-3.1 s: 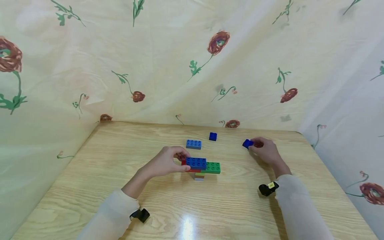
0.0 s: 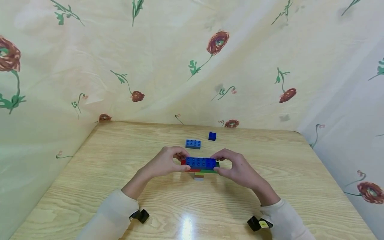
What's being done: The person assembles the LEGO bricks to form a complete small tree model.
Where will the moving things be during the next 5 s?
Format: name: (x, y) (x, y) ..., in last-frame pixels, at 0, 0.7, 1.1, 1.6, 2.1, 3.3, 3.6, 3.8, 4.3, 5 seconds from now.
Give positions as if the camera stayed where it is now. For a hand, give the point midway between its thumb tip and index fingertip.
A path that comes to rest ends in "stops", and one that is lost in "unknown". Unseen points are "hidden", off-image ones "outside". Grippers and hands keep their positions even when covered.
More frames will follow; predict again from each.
light blue rectangular brick: (193, 144) (193, 144) (193, 144) (193, 144) (193, 144) (194, 142) (194, 143) (196, 145) (201, 158) (202, 160)
left hand: (196, 164) (197, 164) (196, 163) (195, 142) (196, 138) (195, 142) (195, 144) (196, 146) (201, 158) (202, 160)

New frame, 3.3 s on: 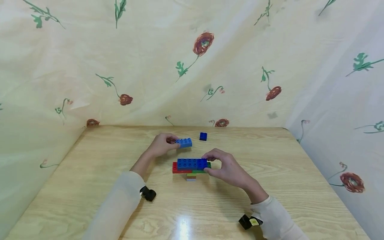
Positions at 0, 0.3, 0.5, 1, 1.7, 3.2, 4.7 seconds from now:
light blue rectangular brick: (184, 143) (185, 144) (186, 146) (192, 159) (192, 161) (192, 162) (193, 159)
left hand: (186, 143) (186, 145) (187, 147) (192, 159) stops
right hand: (209, 165) (209, 165) (209, 165) (209, 165) (209, 164) (206, 161) (216, 136)

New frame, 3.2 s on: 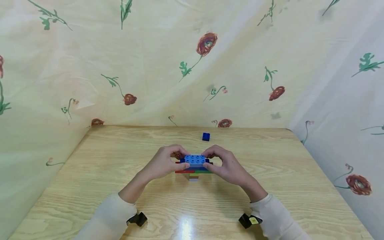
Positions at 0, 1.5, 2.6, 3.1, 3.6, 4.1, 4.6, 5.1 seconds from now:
small dark blue square brick: (206, 137) (206, 137) (206, 136) (206, 138) (206, 140) (206, 141) (198, 152) (196, 156)
right hand: (208, 161) (219, 136) (216, 135) (215, 137) (215, 139) (216, 142) (209, 152) (206, 157)

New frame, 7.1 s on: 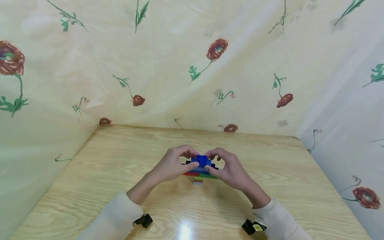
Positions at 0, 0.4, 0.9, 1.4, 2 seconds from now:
multicolored LEGO tree model: (199, 175) (200, 174) (200, 169) (201, 160) (202, 158)
light blue rectangular brick: (200, 169) (201, 168) (201, 162) (202, 150) (202, 149)
small dark blue square brick: (202, 161) (202, 160) (201, 155) (202, 143) (201, 145)
left hand: (204, 161) (205, 160) (203, 157) (203, 150) (204, 149)
right hand: (211, 162) (211, 162) (214, 160) (214, 150) (213, 148)

